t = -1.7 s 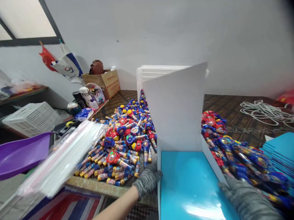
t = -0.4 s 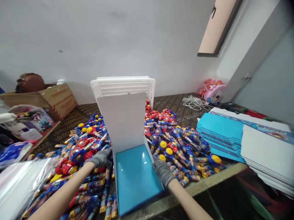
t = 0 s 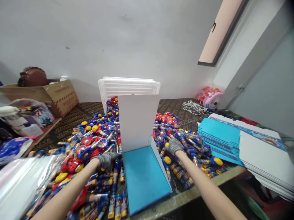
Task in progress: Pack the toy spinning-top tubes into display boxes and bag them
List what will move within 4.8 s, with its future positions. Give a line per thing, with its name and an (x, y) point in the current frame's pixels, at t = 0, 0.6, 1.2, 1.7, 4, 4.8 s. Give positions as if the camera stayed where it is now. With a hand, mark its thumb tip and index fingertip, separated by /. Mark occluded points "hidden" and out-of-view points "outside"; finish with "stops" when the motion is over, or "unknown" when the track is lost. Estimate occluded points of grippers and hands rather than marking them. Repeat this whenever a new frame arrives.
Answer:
blue spinning-top tube: hidden (116, 161) (115, 140) (129, 156) (129, 151) (129, 151)
blue spinning-top tube: hidden hidden (175, 132) (148, 146) (141, 147) (141, 147)
blue spinning-top tube: hidden hidden hidden hidden (113, 153) (147, 159)

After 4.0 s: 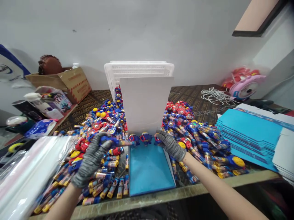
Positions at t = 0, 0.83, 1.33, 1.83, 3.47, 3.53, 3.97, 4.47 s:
blue spinning-top tube: (113, 142) (151, 150) (149, 148) stops
blue spinning-top tube: hidden (193, 127) (198, 115) (158, 158) (151, 161) stops
blue spinning-top tube: hidden hidden (113, 128) (96, 137) (155, 179) stops
red spinning-top tube: hidden hidden hidden hidden hidden hidden (195, 138) (169, 147)
left hand: (112, 142)/(111, 135) (151, 148)/(149, 137) (115, 132)/(112, 125) (94, 131)/(98, 130) (120, 146)/(115, 145) (118, 148)/(113, 146) (117, 148)/(114, 145) unknown
right hand: (158, 142)/(153, 135) (185, 126)/(187, 124) (191, 116)/(198, 113) (151, 162)/(157, 150) unknown

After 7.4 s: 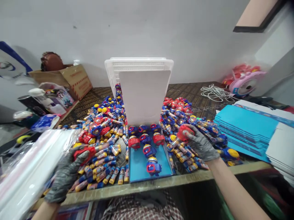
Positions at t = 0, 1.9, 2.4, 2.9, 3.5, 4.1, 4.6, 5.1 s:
blue display box with lid: (147, 147) (147, 147) (147, 147) (147, 147) (147, 147) (147, 147) (146, 147) (153, 152)
red spinning-top tube: (86, 154) (135, 154) (135, 154) (135, 154) (135, 154) (135, 154) (135, 154) hidden
red spinning-top tube: (185, 133) (163, 150) (163, 150) (163, 150) (163, 150) (163, 150) (163, 150) hidden
red spinning-top tube: hidden hidden hidden hidden (126, 177) (136, 183) (137, 173) (137, 174)
red spinning-top tube: hidden hidden (199, 143) (169, 174) (168, 167) stops
right hand: (184, 134)/(184, 127) (156, 119)/(157, 116) (192, 145)/(198, 134) (167, 171)/(167, 160) (136, 200)/(136, 181) (181, 176)/(179, 168) (155, 173)/(144, 169) (193, 162)/(177, 168)

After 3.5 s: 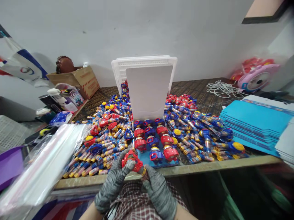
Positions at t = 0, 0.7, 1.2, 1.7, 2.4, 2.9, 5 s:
blue display box with lid: (152, 137) (152, 137) (151, 139) (157, 143) (155, 142) (155, 141) (157, 138)
red spinning-top tube: (133, 162) (143, 166) (143, 158) (143, 159) stops
left hand: (132, 161)/(133, 152) (142, 172)/(144, 161) (145, 147)/(143, 139) (146, 139)/(141, 134) (138, 142)/(137, 139) (130, 142)/(131, 144) unknown
right hand: (143, 181)/(142, 166) (183, 161)/(182, 155) (159, 158)/(149, 155) (194, 147)/(180, 154) (174, 138)/(176, 134) (178, 140)/(178, 131) (152, 117)/(149, 115)

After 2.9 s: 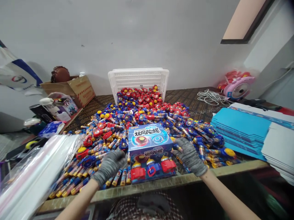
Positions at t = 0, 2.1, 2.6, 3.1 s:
blue display box with lid: (151, 150) (152, 147) (159, 151) (150, 146)
right hand: (173, 149)/(173, 139) (148, 126)/(145, 124) (142, 130)/(141, 120) (131, 144)/(128, 134)

